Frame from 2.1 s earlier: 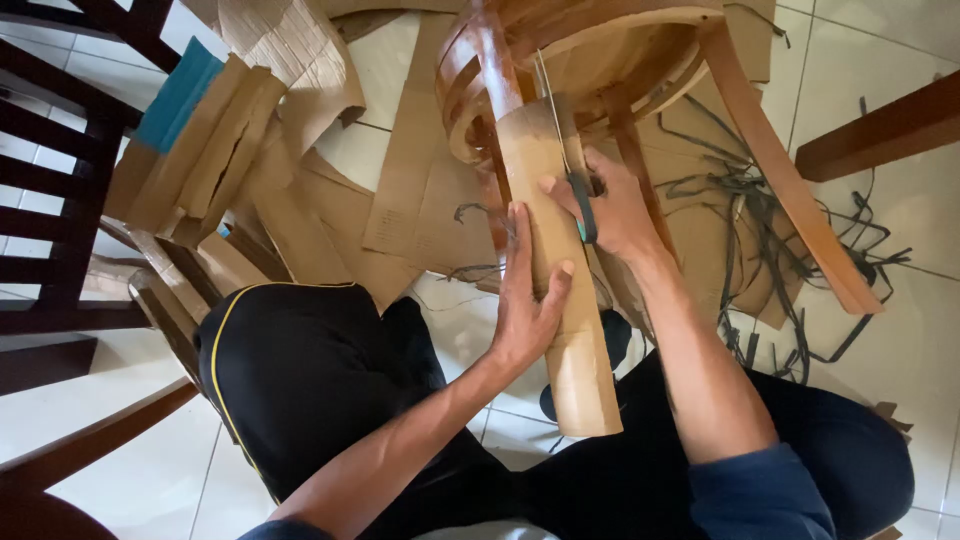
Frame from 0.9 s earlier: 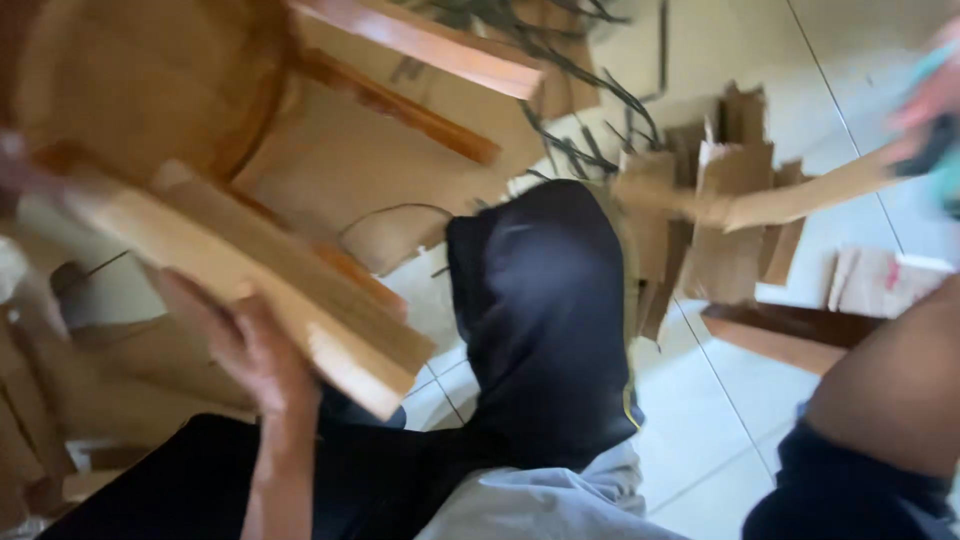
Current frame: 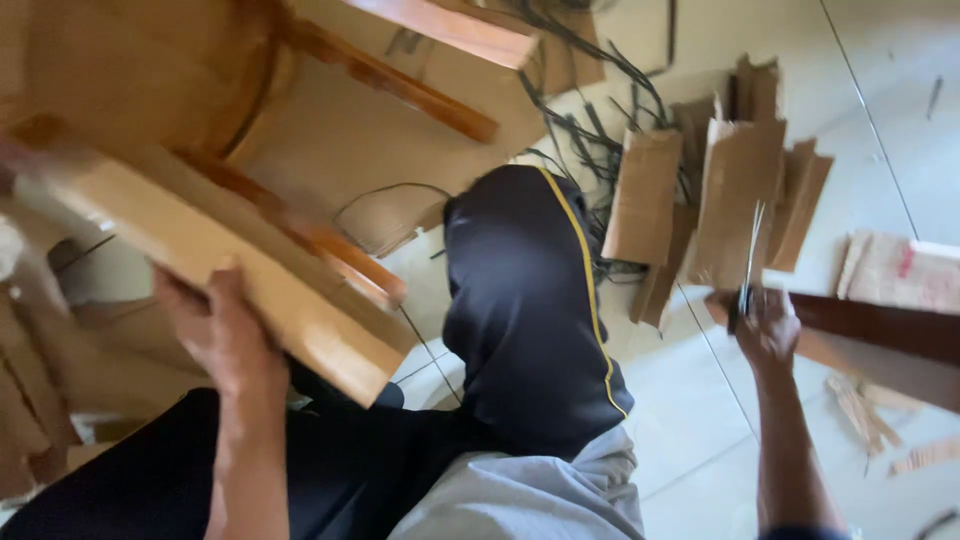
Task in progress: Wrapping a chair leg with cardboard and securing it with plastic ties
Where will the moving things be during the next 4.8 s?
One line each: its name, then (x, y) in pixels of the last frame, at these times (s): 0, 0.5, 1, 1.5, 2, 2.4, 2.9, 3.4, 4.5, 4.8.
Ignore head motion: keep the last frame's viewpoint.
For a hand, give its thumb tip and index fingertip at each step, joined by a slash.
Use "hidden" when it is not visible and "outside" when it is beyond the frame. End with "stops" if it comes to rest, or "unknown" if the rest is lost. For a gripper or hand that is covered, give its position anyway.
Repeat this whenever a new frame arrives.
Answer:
long folded cardboard sleeve: (233, 270) (234, 280) (223, 273) (229, 270) (231, 276) (221, 279) (207, 280) (230, 271) (208, 274) (229, 275)
scissors with black and teal handles: (747, 288) (664, 342) hidden hidden hidden hidden hidden hidden hidden hidden
narrow cardboard strip: (686, 374) (676, 395) (657, 362) (639, 332) (735, 388) hidden hidden hidden hidden hidden
left hand: (224, 276)/(171, 248) (222, 280)/(191, 256) (218, 258)/(182, 253) (224, 261)/(190, 253) (216, 258)/(186, 256) (197, 253)/(188, 254) (125, 231)/(151, 272) (130, 220)/(187, 212) (122, 224)/(173, 201) (134, 225)/(180, 198)
right hand: (730, 304)/(735, 297) (670, 351)/(656, 336) (589, 296)/(585, 290) (561, 293)/(556, 296) (638, 319)/(679, 306) (555, 167)/(550, 134) (209, 328)/(217, 260) (233, 300)/(243, 270) (258, 338)/(319, 323) (258, 341)/(279, 309)

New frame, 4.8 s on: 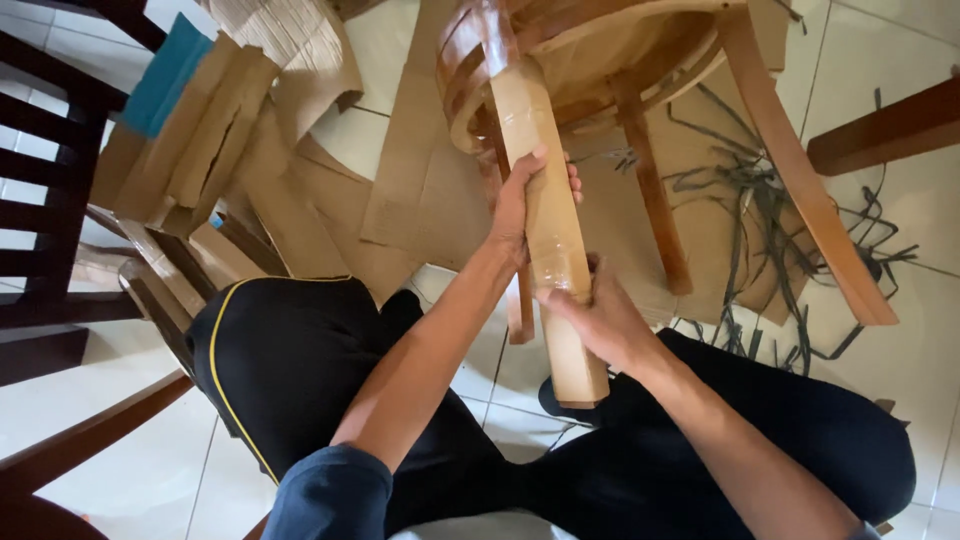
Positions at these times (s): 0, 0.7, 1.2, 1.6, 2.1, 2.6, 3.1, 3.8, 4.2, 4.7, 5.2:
left hand: (538, 150)/(561, 157) (556, 104)/(552, 122) (558, 108)/(555, 124) (549, 106)/(561, 118) (542, 105)/(562, 112) (552, 98)/(547, 127) (540, 101)/(545, 125) (595, 311)/(576, 304) (595, 311)/(581, 328) (587, 315)/(578, 308) (591, 312)/(578, 323)
right hand: (540, 295)/(552, 283) (547, 284)/(537, 290) (541, 221)/(577, 183) (531, 175)/(553, 161) (543, 168)/(546, 178) (541, 172)/(541, 190) (533, 177)/(545, 193) (531, 160)/(548, 162) (526, 169)/(542, 183) (520, 111)/(532, 125) (511, 123)/(540, 143)

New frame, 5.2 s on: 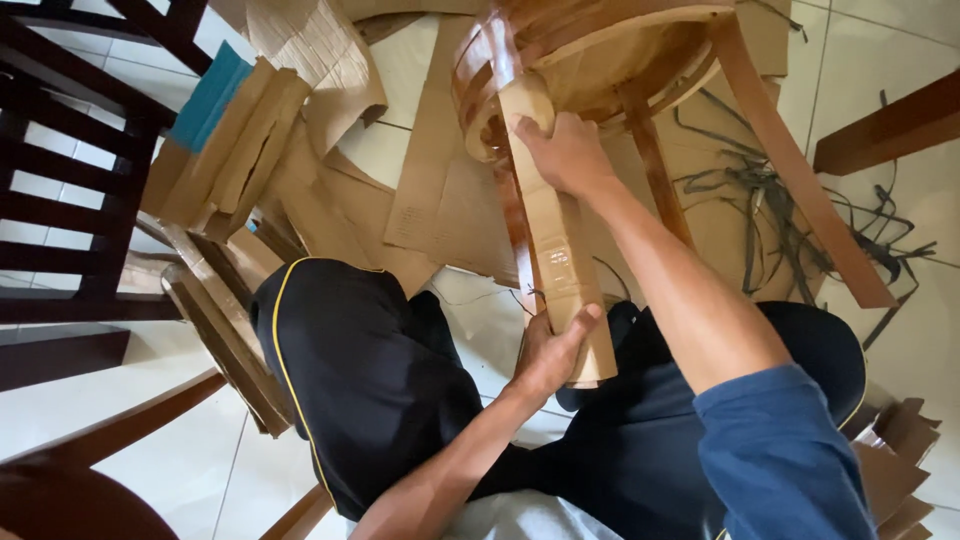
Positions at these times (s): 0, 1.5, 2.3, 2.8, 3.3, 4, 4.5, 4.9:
long folded cardboard sleeve: (557, 228) (573, 227) (574, 227) (569, 229) (572, 233) (580, 235) (571, 234) (572, 237)
dark grey plastic tie: hidden (571, 105) (579, 117) (578, 124) (575, 126) (532, 125) (532, 106) (522, 118)
left hand: (600, 308)/(589, 320) (550, 81)/(557, 113) (553, 85)/(559, 104) (549, 96)/(550, 95) (554, 98)/(528, 125) (541, 131)/(513, 147) (511, 133)/(511, 133) (541, 78)/(527, 79)
right hand: (515, 125)/(545, 144) (582, 130)/(560, 94) (582, 104)/(595, 129) (607, 103)/(616, 118) (593, 130)/(589, 134) (553, 121)/(553, 117) (542, 122)/(537, 123) (533, 122)/(529, 123)

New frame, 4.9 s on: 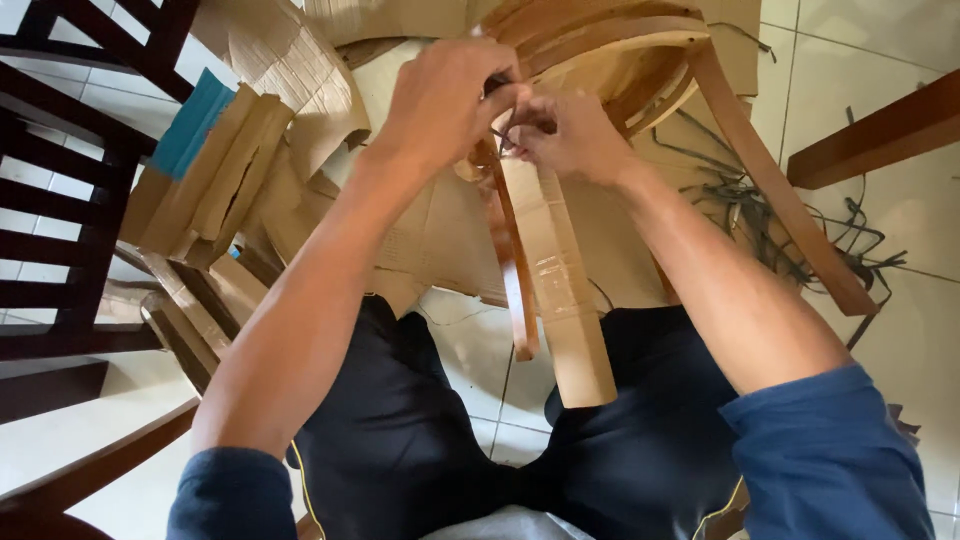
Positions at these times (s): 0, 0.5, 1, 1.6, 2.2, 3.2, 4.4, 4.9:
dark grey plastic tie: (507, 135) (509, 141) (510, 138) (514, 137) (513, 150) (521, 134) (529, 131) (530, 134)
left hand: (525, 97)/(511, 98) (560, 53)/(539, 59) (505, 123)/(507, 136) (526, 115)/(521, 147) (519, 93)/(506, 137) (481, 102)/(499, 110) (472, 95)/(470, 126) (470, 97)/(467, 130)
right hand: (519, 139)/(515, 140) (516, 140)/(513, 150) (526, 135)/(523, 134) (531, 139)/(533, 137) (531, 127)/(525, 112) (577, 96)/(555, 104) (567, 125)/(559, 150) (556, 134)/(552, 130)

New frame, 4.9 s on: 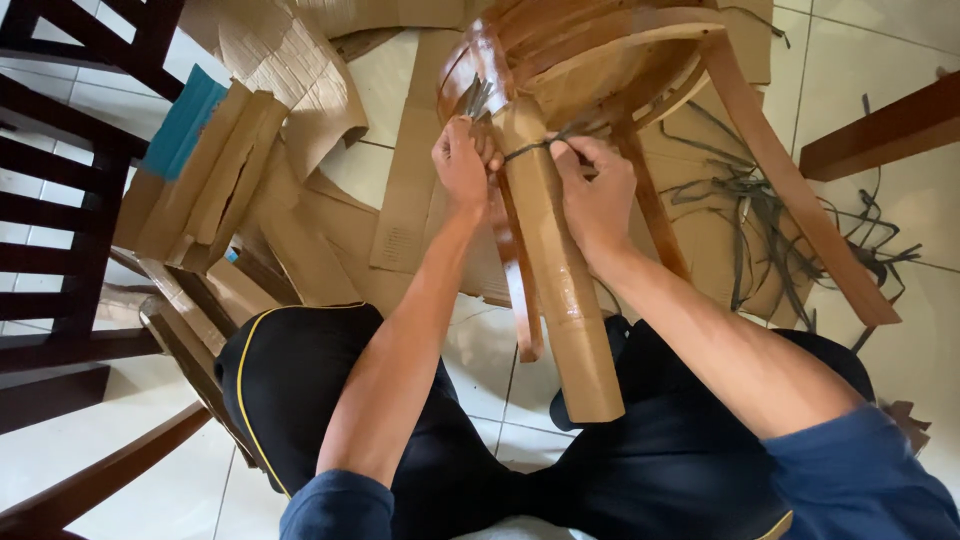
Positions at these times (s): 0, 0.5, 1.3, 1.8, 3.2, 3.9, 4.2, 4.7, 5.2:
dark grey plastic tie: (528, 147) (529, 148) (540, 120) (536, 134) (533, 147) (553, 148) (551, 148) (548, 144) (541, 126)
left hand: (466, 112)/(464, 146) (463, 114)/(463, 148) (534, 92)/(541, 85) (504, 149)/(490, 167) (524, 135)/(520, 136) (532, 138)/(537, 126) (524, 137)/(529, 131) (509, 130)/(510, 130) (497, 132)/(485, 145)
right hand: (556, 147)/(551, 143) (549, 129)/(543, 137) (537, 136)/(534, 150) (539, 122)/(532, 141) (546, 141)/(539, 119) (546, 127)/(555, 121) (547, 127)/(554, 122) (575, 137)/(587, 136) (646, 87)/(664, 72)

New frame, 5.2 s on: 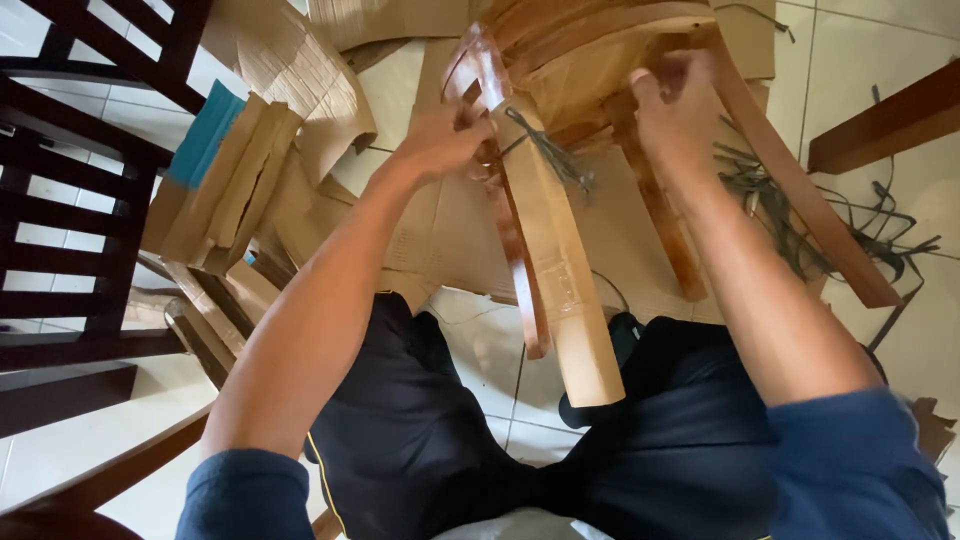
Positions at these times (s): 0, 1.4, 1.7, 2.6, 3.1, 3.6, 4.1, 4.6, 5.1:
long folded cardboard sleeve: (557, 251) (544, 245) (533, 235) (555, 211) (535, 220) (539, 224) (527, 216) (520, 212) (528, 216)
thin dark plastic tie: (609, 282) (609, 282) (609, 282) (591, 242) (605, 216) hidden hidden hidden hidden
left hand: (491, 128)/(480, 141) (551, 166)/(527, 171) (529, 156)/(514, 168) (539, 148)/(524, 162) (539, 150)/(525, 164) (549, 154)/(538, 169) (536, 222)/(535, 217) (427, 244)/(404, 234) (369, 268)/(356, 249)
right hand: (638, 77)/(658, 62) (516, 234)/(527, 229) (600, 256)/(606, 255) (619, 274)/(627, 276) (620, 205)/(607, 200) (511, 262)/(519, 276) (530, 247)/(530, 242) (521, 225)/(519, 212) (519, 222)/(520, 218)

